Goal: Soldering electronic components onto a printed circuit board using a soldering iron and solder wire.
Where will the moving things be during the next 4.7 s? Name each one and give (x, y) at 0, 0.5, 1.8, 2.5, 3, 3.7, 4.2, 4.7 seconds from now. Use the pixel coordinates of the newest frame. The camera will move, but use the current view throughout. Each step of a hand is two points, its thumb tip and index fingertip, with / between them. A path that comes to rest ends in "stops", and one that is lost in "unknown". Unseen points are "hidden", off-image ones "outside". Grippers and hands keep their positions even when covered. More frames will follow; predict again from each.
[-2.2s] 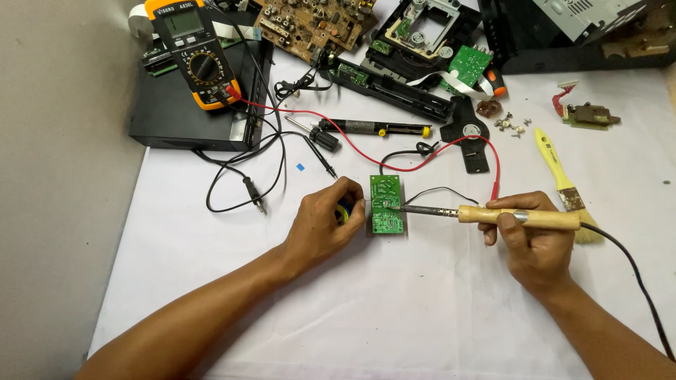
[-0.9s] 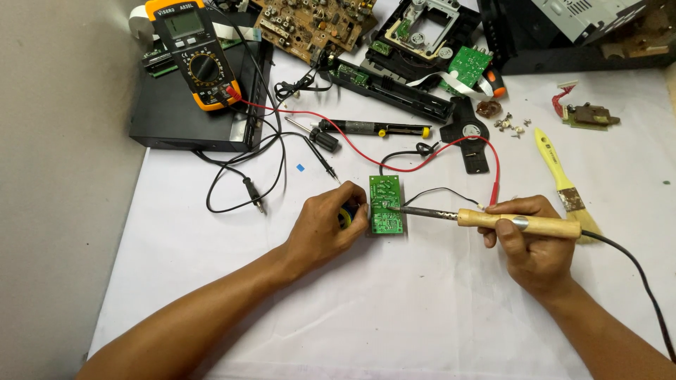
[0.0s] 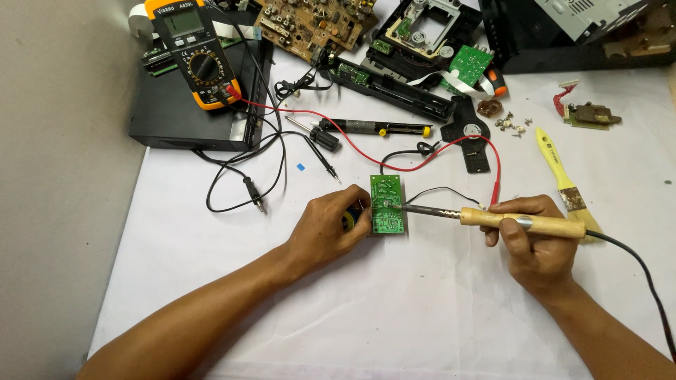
wooden-handled soldering iron: (488, 218) (486, 219) (585, 162) (573, 145) (572, 144) (503, 203) (488, 209) (487, 210)
right hand: (507, 218)/(503, 211) (502, 218)/(498, 213) (609, 157)/(604, 157) (583, 140)/(589, 141) (582, 141)/(588, 141) (526, 195)/(512, 199) (508, 203)/(497, 203) (506, 204)/(497, 202)

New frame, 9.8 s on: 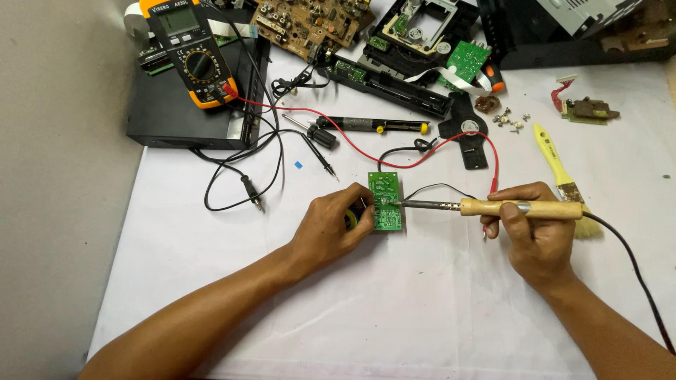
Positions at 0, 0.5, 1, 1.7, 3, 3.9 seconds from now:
blue and yellow solder wire spool: (352, 217) (353, 218) (354, 218) (351, 216) (337, 201) (339, 202)
left hand: (370, 210)/(369, 205) (372, 210)/(369, 205) (372, 210)/(370, 204) (369, 207)/(368, 202) (352, 196)/(351, 196) (353, 193)/(352, 194)
right hand: (507, 202)/(500, 200) (506, 203)/(499, 199) (505, 205)/(496, 202) (504, 204)/(496, 201) (519, 194)/(507, 191) (515, 196)/(504, 196)

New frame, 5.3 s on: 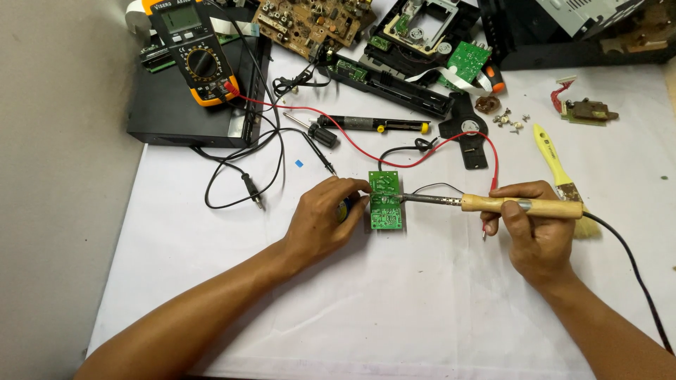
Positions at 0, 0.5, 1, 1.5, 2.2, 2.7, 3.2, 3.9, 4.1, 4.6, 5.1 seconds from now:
wooden-handled soldering iron: (488, 205) (487, 228) (482, 229) (482, 223) stops
right hand: (508, 201)/(499, 198) (502, 234)/(503, 222) (488, 231)/(494, 223) (494, 224)/(500, 217) stops

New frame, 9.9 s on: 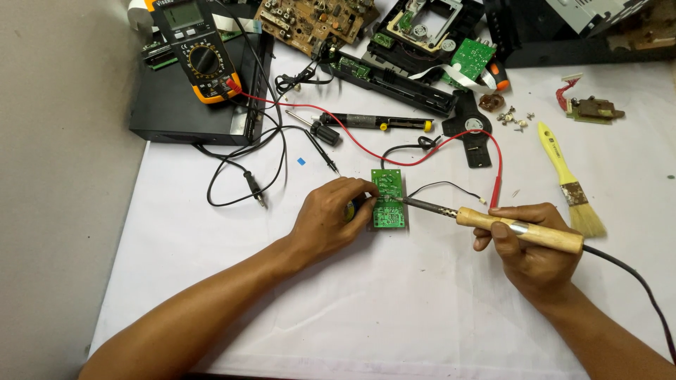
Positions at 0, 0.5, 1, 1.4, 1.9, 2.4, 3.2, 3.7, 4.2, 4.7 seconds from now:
wooden-handled soldering iron: (485, 222) (485, 222) (486, 222) (490, 221) (491, 220) (499, 213) (506, 204) (590, 153) (581, 140) (576, 138)
right hand: (499, 223)/(501, 216) (497, 223)/(501, 214) (500, 224)/(502, 215) (506, 221)/(506, 213) (506, 220)/(508, 212) (520, 209)/(518, 205) (528, 195)/(523, 200) (613, 144)/(615, 150) (595, 135)/(600, 137) (589, 134)/(596, 136)

